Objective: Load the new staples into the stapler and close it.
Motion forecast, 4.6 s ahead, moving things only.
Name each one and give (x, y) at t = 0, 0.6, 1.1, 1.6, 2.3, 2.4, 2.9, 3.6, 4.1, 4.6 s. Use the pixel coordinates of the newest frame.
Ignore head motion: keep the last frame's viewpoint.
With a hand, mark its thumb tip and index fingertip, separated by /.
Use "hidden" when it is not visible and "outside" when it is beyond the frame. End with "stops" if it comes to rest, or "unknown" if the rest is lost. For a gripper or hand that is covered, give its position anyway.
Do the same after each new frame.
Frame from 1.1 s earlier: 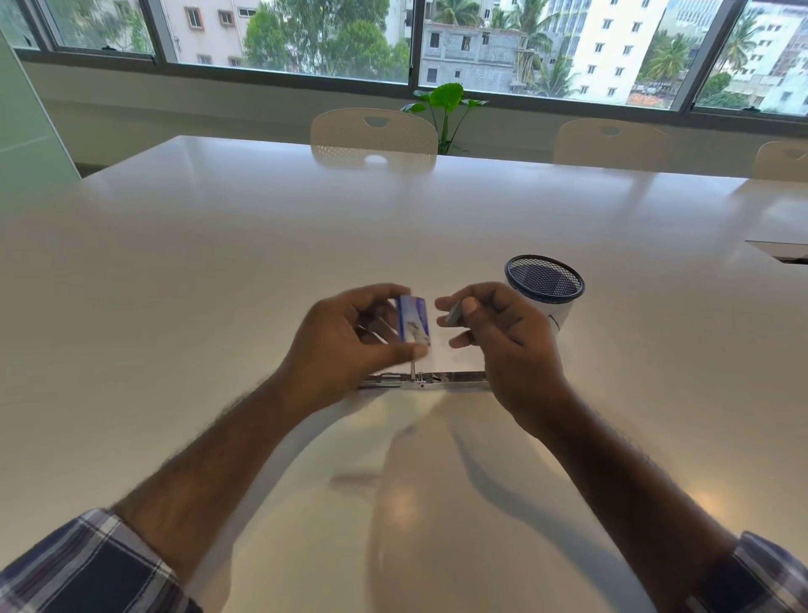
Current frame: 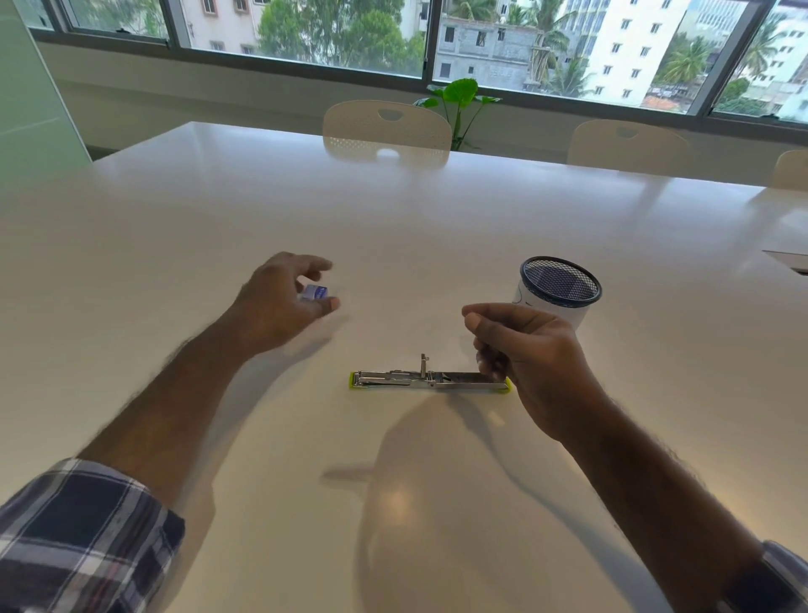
strip of metal staples: hidden (461, 329) (393, 356) (397, 371) hidden hidden hidden hidden hidden hidden
metal stapler with yellow-green tips: (429, 380) (429, 380) (402, 377) (393, 378) (390, 378) (390, 379) (387, 377) (391, 378) stops
left hand: (337, 303)/(334, 267) (371, 393)/(370, 371) stops
right hand: (471, 321)/(464, 316) (471, 330)/(456, 328) (401, 356)/(392, 350) (402, 374)/(395, 374) (405, 376)/(396, 378) (404, 377)/(394, 377) (388, 386)/(389, 383) (368, 400)/(361, 357) (403, 364)/(403, 366) (400, 378)/(389, 368)

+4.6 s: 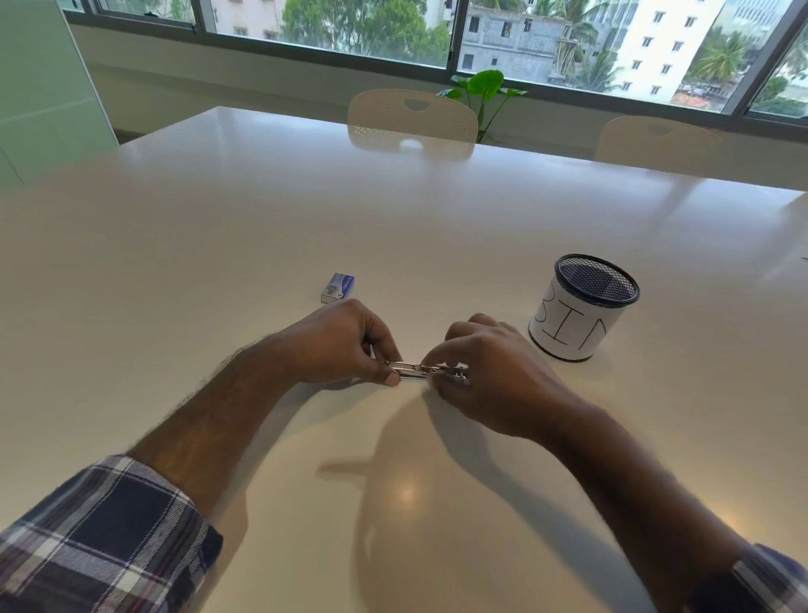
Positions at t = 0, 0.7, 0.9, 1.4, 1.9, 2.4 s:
metal stapler with yellow-green tips: (427, 370) (457, 372) (454, 372) (431, 357) (453, 340) (450, 337)
left hand: (402, 381)/(401, 366) (403, 381)/(404, 370) (404, 382)/(403, 371) (410, 363)/(404, 367) (430, 340)/(422, 323) (438, 348)/(442, 314)
right hand: (431, 371)/(419, 361) (499, 365)/(500, 342) (472, 359)/(470, 332) (437, 347)/(419, 337) (440, 359)/(440, 330) (447, 347)/(437, 321)

